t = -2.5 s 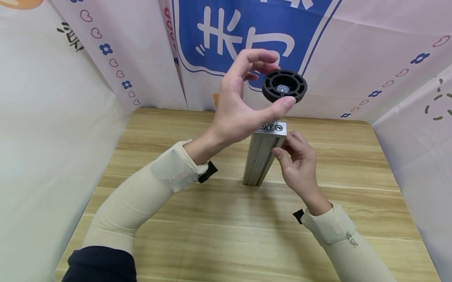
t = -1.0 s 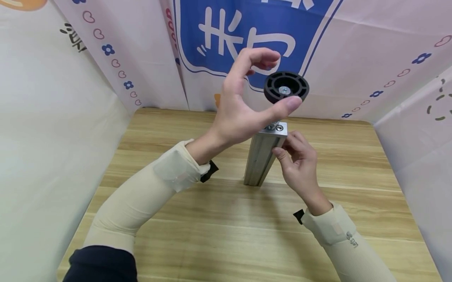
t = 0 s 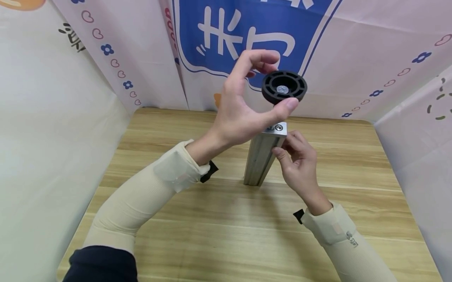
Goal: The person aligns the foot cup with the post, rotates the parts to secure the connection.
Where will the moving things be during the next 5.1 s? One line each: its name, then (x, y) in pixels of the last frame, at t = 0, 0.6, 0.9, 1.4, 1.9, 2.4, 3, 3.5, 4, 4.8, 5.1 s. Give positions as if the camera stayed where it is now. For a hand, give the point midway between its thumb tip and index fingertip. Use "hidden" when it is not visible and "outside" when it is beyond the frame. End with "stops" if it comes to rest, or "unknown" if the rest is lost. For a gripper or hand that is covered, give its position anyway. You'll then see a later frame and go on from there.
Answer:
left hand: (278, 82) (271, 79) (269, 77) (275, 79) (279, 81) (275, 81) (269, 79) (272, 77) (277, 81) (270, 78) (267, 76)

